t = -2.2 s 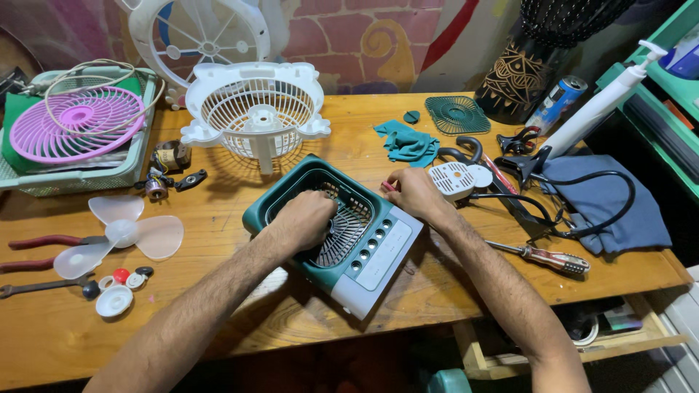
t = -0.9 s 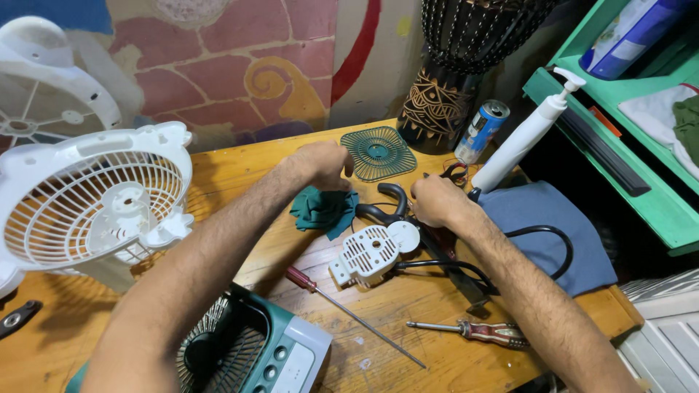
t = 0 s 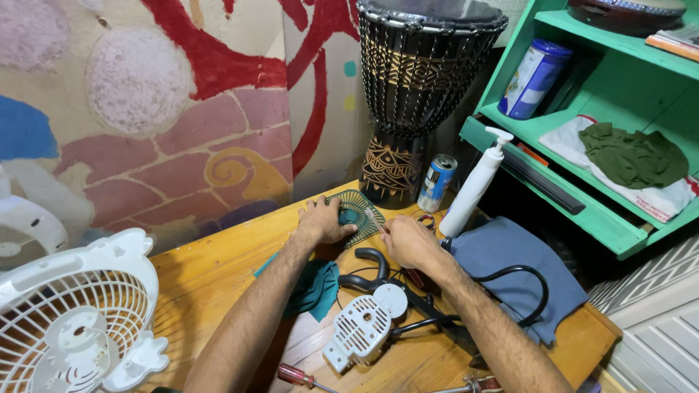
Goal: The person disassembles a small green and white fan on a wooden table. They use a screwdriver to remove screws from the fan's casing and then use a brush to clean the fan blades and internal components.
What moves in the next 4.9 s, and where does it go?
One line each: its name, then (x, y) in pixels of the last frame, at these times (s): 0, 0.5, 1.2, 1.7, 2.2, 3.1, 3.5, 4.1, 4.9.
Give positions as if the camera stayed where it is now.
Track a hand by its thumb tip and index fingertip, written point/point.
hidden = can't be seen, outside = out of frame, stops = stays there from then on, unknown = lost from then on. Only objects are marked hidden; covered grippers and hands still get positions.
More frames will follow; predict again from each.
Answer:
green square fan grille: (352, 216) (350, 218) (355, 181) (363, 172) (363, 168) (355, 159) (351, 153) (357, 157) (368, 169)
red-handled toothbrush: (381, 227) (382, 208) (383, 184) (410, 165) (423, 164) (393, 189) (376, 210) (365, 203) (367, 189)
left hand: (355, 230)/(337, 200) (351, 239)/(326, 187) (335, 174)/(336, 166) (335, 169)/(335, 159) (335, 168)/(334, 156) (322, 162)/(320, 147) (312, 156)/(316, 145) (312, 156)/(323, 147) (320, 163)/(334, 157)
right hand: (382, 234)/(388, 236) (388, 215)/(393, 219) (392, 196)/(395, 184) (418, 178)/(419, 165) (431, 176)/(434, 163) (404, 197)/(404, 184) (393, 216)/(386, 202) (380, 209)/(376, 196) (381, 198)/(379, 181)

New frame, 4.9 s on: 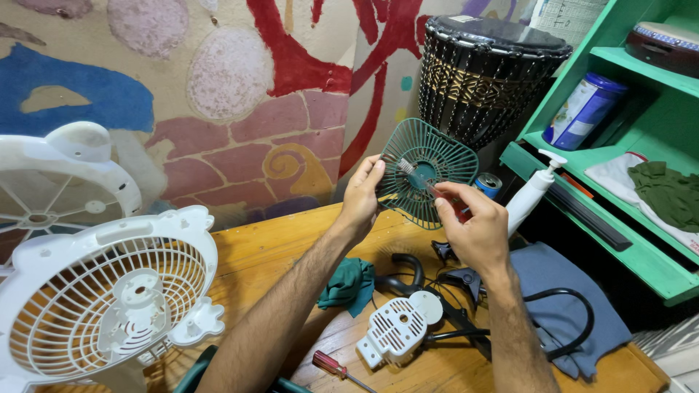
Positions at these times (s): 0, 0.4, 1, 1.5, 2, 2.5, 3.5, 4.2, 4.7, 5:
green square fan grille: (424, 175) (426, 178) (428, 170) (422, 164) (424, 173) (414, 200) (420, 185) (426, 152) (430, 150) (432, 153)
red-handled toothbrush: (433, 189) (444, 188) (441, 191) (450, 189) (461, 182) (444, 207) (408, 201) (419, 203) (435, 199) (449, 190)
left hand: (378, 164)/(392, 160) (380, 162)/(397, 159) (380, 157)/(394, 151) (376, 153)/(389, 146) (381, 156)/(389, 146) (383, 158)/(393, 159) (367, 157)/(387, 156) (384, 164)/(386, 151) stops
right hand: (439, 201)/(440, 185) (455, 199)/(456, 185) (453, 203)/(452, 189) (462, 199)/(462, 185) (474, 193)/(474, 179) (457, 214)/(452, 201) (417, 212)/(416, 197) (430, 212)/(428, 198) (449, 207)/(446, 194) (463, 199)/(463, 186)

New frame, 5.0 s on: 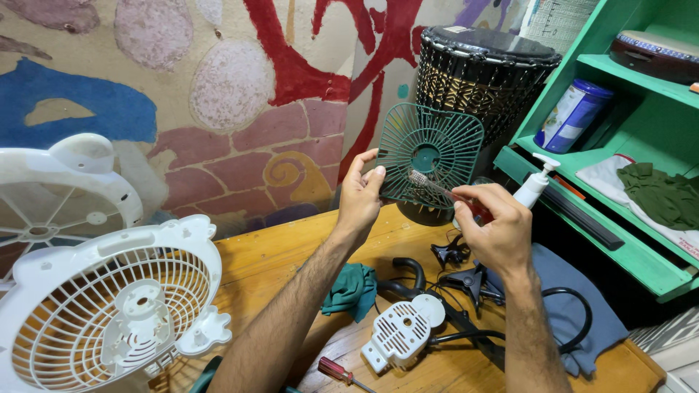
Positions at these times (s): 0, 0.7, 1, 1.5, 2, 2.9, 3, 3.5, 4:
green square fan grille: (427, 157) (409, 151) (420, 159) (417, 161) (420, 171) (421, 190) (419, 196) (422, 210) (419, 219)
red-handled toothbrush: (446, 193) (464, 207) (458, 192) (460, 188) (482, 174) (448, 194) (453, 185) (446, 187) (447, 196)
left hand: (380, 169)/(383, 152) (363, 160)/(365, 143) (372, 164)/(375, 148) (371, 166)/(374, 150) (374, 173)/(379, 160) (379, 172)/(386, 162) (379, 174)/(388, 164) (389, 183)/(400, 175) (392, 186)/(403, 177)
right hand: (459, 202)/(459, 190) (478, 213)/(473, 201) (469, 202)/(467, 189) (469, 199)/(471, 186) (491, 187)/(494, 173) (463, 204)/(461, 191) (466, 198)/(466, 185) (460, 200)/(459, 185) (463, 208)/(458, 194)

